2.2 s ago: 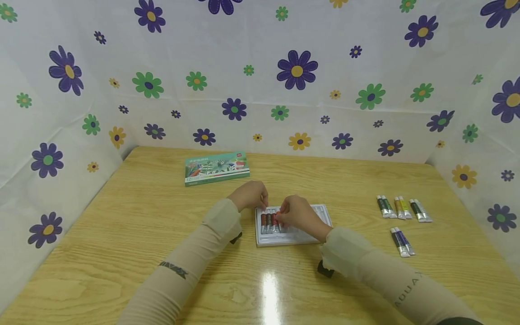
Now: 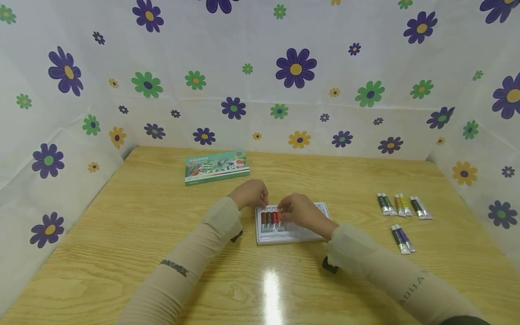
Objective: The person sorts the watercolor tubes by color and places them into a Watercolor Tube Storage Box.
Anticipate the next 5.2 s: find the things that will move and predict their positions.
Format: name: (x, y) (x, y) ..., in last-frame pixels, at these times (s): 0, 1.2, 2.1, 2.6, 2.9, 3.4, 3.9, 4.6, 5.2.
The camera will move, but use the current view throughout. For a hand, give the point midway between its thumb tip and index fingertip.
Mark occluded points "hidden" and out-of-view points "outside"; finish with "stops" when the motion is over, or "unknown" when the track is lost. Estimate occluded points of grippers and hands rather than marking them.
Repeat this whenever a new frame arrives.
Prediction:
dark teal-green watercolor tube: (383, 204) (383, 204) (380, 204) (379, 203) (378, 203) (366, 198) (329, 195) (292, 213) (285, 220)
right hand: (270, 210) (364, 190) (359, 196) (358, 196) (358, 195) (347, 193) (313, 191) (279, 206) (273, 209)

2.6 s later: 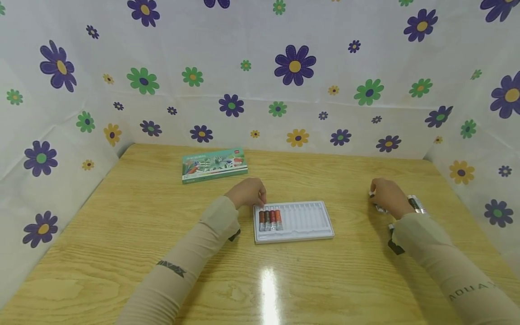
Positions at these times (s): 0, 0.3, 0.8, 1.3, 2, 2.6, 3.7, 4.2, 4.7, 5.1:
dark teal-green watercolor tube: (377, 202) (376, 202) (364, 197) (328, 194) (290, 212) (283, 218) stops
right hand: (356, 194) (356, 194) (345, 192) (311, 190) (278, 204) (271, 208) (273, 210) (274, 211) (276, 210) (286, 202)

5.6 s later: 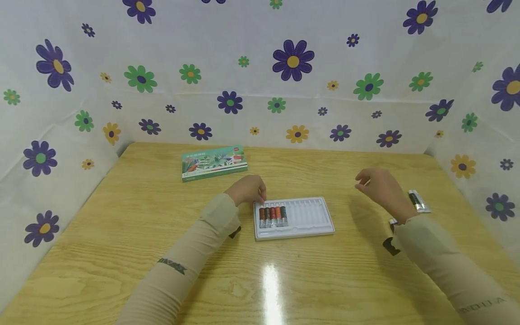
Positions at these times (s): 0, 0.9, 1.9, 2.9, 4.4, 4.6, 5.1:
green watercolor tube: (387, 198) (388, 199) (383, 198) (314, 192) (288, 215) stops
right hand: (341, 183) (368, 191) (364, 195) (302, 191) (277, 207) stops

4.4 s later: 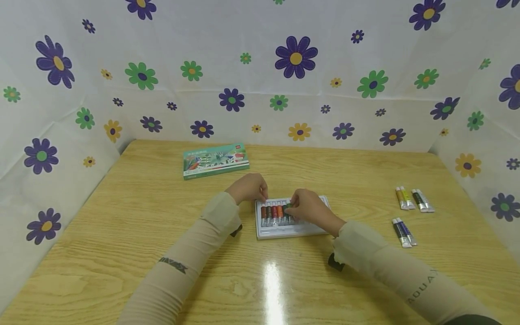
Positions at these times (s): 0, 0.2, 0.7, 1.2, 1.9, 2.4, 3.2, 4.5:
right hand: (279, 206) (281, 206) (280, 204) (280, 205) (280, 206) (280, 209) (330, 179) (382, 189)

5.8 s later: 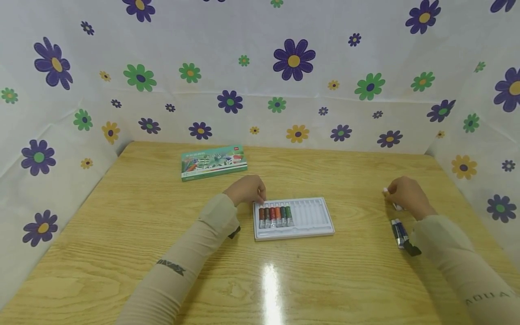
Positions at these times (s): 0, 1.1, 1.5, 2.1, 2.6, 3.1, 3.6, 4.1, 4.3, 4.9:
ochre watercolor tube: (391, 198) (318, 194) (301, 206) (294, 214) stops
right hand: (371, 194) (304, 191) (287, 200) (282, 205) (284, 205) (282, 207) (282, 209) (283, 208) (283, 207) (306, 187)

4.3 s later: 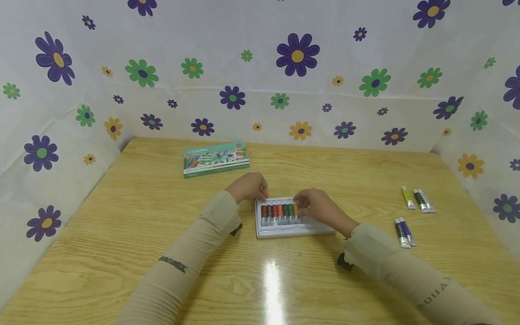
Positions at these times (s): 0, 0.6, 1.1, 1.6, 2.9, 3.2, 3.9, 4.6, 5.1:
lemon yellow watercolor tube: (408, 198) (408, 198) (408, 198) (408, 198) (406, 199) (405, 198) (388, 180) (332, 188) (313, 199)
right hand: (286, 205) (309, 185) (366, 173) (387, 186) (387, 195) (388, 196) (369, 178) (318, 184) (299, 195)

